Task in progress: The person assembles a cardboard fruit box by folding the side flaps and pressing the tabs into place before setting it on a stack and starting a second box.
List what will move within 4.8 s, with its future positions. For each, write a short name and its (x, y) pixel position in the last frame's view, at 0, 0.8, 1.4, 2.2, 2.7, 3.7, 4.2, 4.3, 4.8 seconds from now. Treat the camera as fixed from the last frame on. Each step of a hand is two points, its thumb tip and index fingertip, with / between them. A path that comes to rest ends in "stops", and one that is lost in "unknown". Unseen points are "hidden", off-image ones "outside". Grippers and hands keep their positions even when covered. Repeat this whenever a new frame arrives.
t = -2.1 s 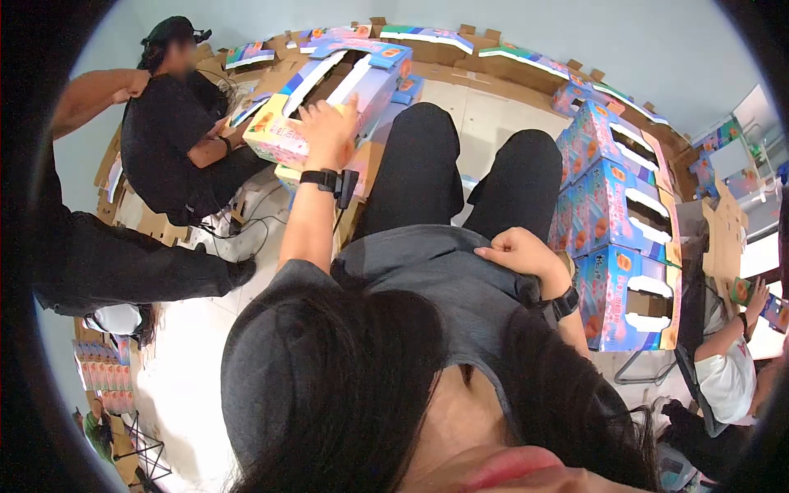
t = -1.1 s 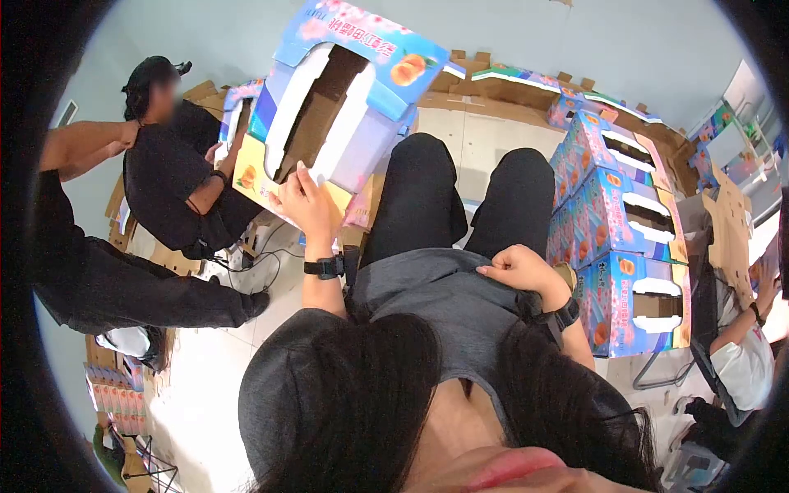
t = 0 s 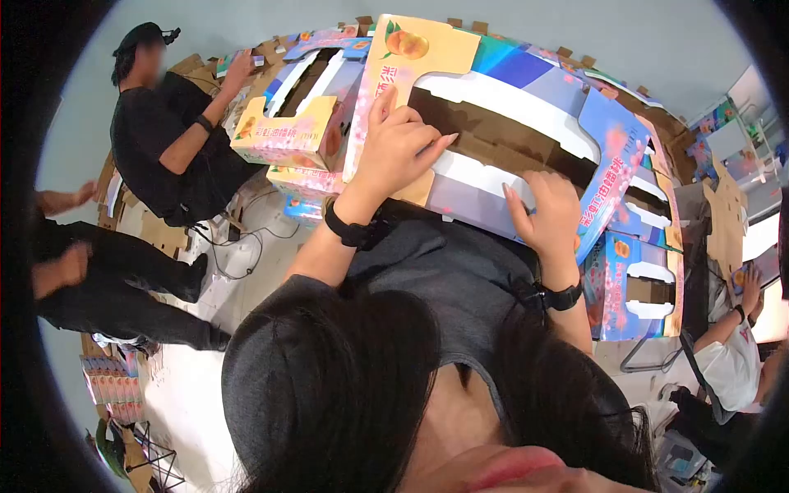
colorful cardboard peach box: (493, 138) (486, 136) (483, 152) (508, 155) (571, 157) (612, 124) (511, 119) stops
left hand: (446, 140)/(433, 142) (494, 226)/(492, 186) (486, 241)/(486, 214) (480, 238)/(476, 249) (403, 188)/(355, 166) (408, 223)/(395, 123) (409, 183)/(398, 142) (408, 184)/(399, 144) (406, 196)/(397, 147)
right hand: (508, 190)/(526, 183) (507, 201)/(517, 191) (597, 117)/(597, 106) (602, 262)/(651, 162) (633, 261)/(670, 222) (633, 216)/(631, 196) (549, 195)/(571, 173) (546, 197)/(571, 174) (546, 206)/(566, 181)

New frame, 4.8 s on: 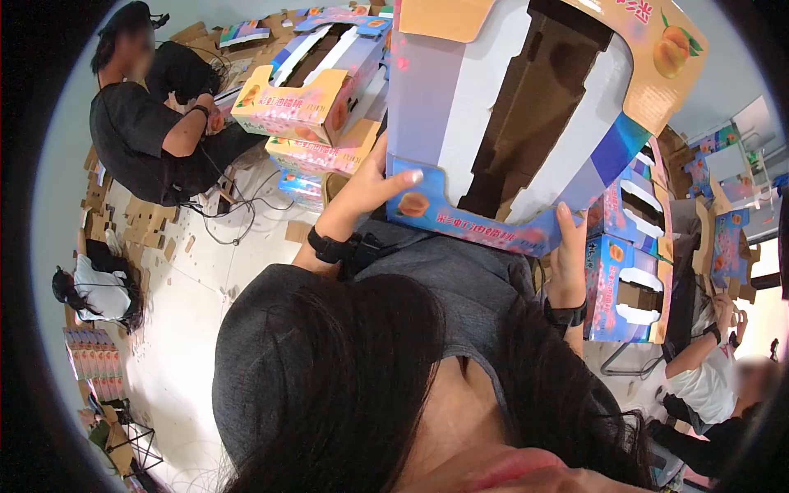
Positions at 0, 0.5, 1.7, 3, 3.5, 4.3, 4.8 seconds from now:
colorful cardboard peach box: (528, 117) (533, 124) (534, 130) (531, 126) (502, 114) (433, 90) (357, 80)
left hand: (419, 178)/(410, 128) (428, 204)/(381, 96) (419, 191)/(401, 113) (374, 179)/(388, 111) (360, 220)/(386, 146) (258, 90)/(284, 56) (219, 125)/(243, 93)
right hand: (556, 203)/(575, 182) (559, 212)/(580, 188) (549, 219)/(574, 192) (631, 250)/(629, 198) (631, 278)/(618, 211) (596, 213)/(591, 153) (469, 218)/(480, 166)

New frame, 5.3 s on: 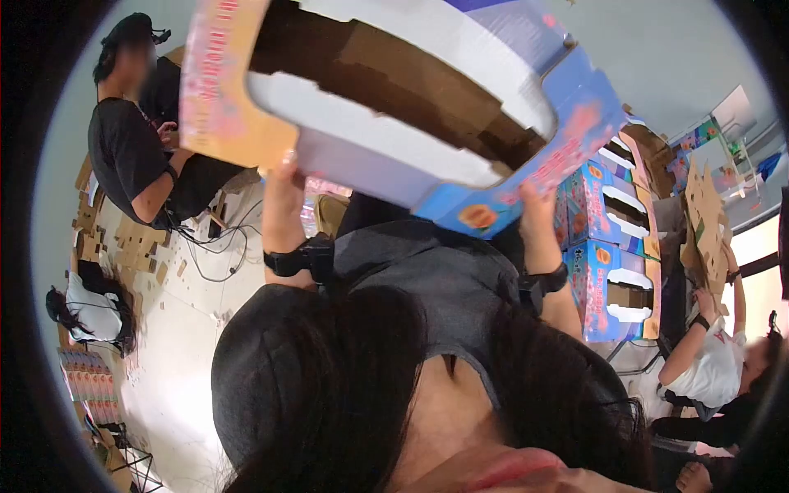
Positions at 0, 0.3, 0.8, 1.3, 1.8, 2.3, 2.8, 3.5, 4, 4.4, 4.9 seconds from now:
colorful cardboard peach box: (394, 99) (488, 112) (484, 153) (480, 153) (472, 204) (476, 212) (494, 164) (480, 162) (477, 166) (472, 170) (476, 157)
left hand: (278, 152)/(290, 130) (274, 138)/(332, 117) (320, 120)/(322, 101) (364, 169)/(344, 126) (314, 248)/(278, 91) (339, 261)/(263, 99) (381, 149)/(318, 88) (463, 225)/(468, 140) (359, 162)/(346, 117) (312, 178)/(299, 185) (351, 203)/(352, 196)
right hand: (514, 181)/(529, 160) (604, 197)/(607, 179) (578, 214)/(592, 198) (578, 230)/(593, 207) (622, 263)/(665, 200) (631, 244)/(671, 212) (577, 206)/(634, 181) (534, 212)/(577, 171) (593, 199)/(611, 183) (596, 211)/(584, 200) (576, 212)/(559, 203)

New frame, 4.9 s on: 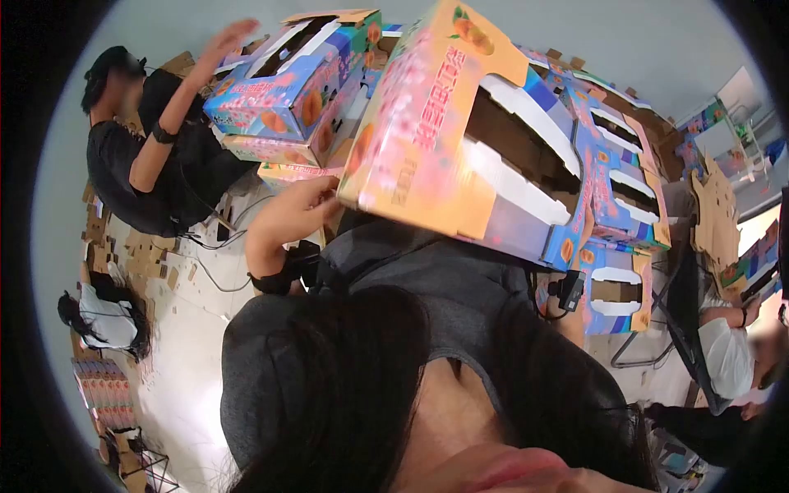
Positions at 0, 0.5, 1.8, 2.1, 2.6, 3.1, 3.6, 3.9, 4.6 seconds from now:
colorful cardboard peach box: (475, 148) (493, 128) (522, 113) (523, 120) (541, 107) (679, 227) (653, 290) (617, 284) (613, 278)
left hand: (345, 202)/(347, 194) (455, 227)/(459, 180) (424, 142)/(445, 139) (414, 135)/(447, 143) (420, 136)/(457, 154) (427, 140)/(464, 164) (430, 143)/(466, 166) (433, 144)/(468, 168) (425, 159)/(440, 156)
right hand: (581, 201)/(563, 191) (588, 202)/(568, 192) (505, 214)/(527, 177) (503, 212)/(532, 177) (523, 196)/(543, 193) (661, 255)/(666, 261) (646, 280)/(649, 290) (610, 269)/(615, 280) (600, 264)/(622, 258)

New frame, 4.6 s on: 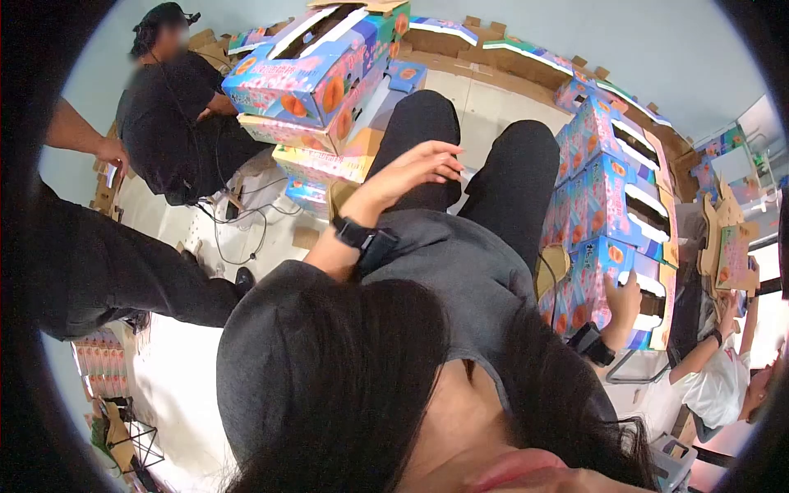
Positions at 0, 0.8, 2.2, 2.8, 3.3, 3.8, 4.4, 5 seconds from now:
colorful cardboard peach box: (314, 59) (316, 51) (493, 45) (511, 105) (511, 111) (504, 128) (495, 147) (496, 141)
left hand: (443, 154)/(459, 153) (343, 46)/(321, 27) (448, 81)/(423, 54) (465, 123)/(457, 101) (462, 128)/(452, 120) (425, 156)/(364, 147) (360, 197)/(361, 140) (376, 194)/(383, 140)
right hand: (607, 277)/(629, 273) (553, 255)/(566, 236) (607, 200)/(612, 187) (530, 162)/(558, 138) (531, 155)/(550, 154) (517, 198)/(541, 195) (518, 215)/(540, 200) (518, 213)/(540, 201)

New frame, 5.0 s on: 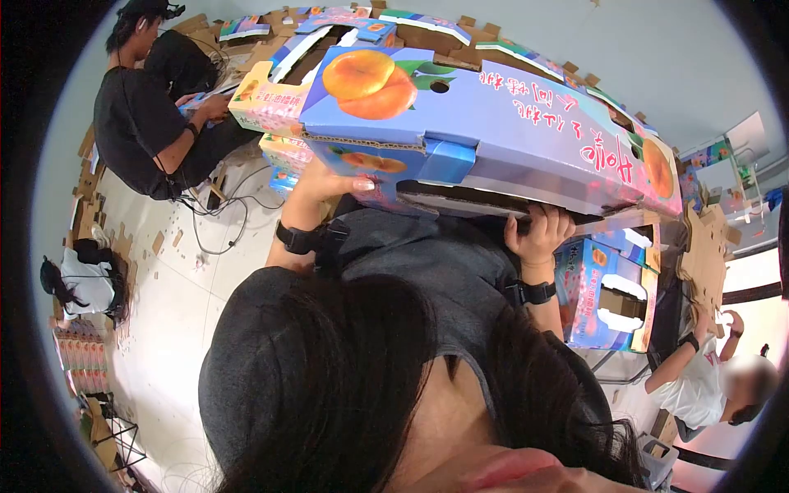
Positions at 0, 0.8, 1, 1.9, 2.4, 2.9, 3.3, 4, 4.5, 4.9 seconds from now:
colorful cardboard peach box: (491, 142) (490, 144) (491, 145) (583, 124) (584, 140) (573, 138) (535, 134) (666, 252) (635, 302) (598, 299)
left hand: (370, 188)/(378, 134) (366, 181)/(378, 130) (363, 178)/(372, 130) (378, 188)/(380, 107) (438, 195)/(441, 113) (467, 158)/(452, 92) (449, 156)/(428, 109) (292, 123)/(335, 102) (301, 122)/(329, 98) (382, 154)/(373, 178)
right hand: (508, 214)/(531, 203) (508, 213)/(530, 202) (507, 213)/(529, 204) (663, 148)/(671, 171) (621, 133)/(636, 158) (508, 242)/(532, 213) (501, 231)/(529, 201) (620, 276)/(653, 280) (609, 301)/(630, 311) (584, 298)/(605, 306)

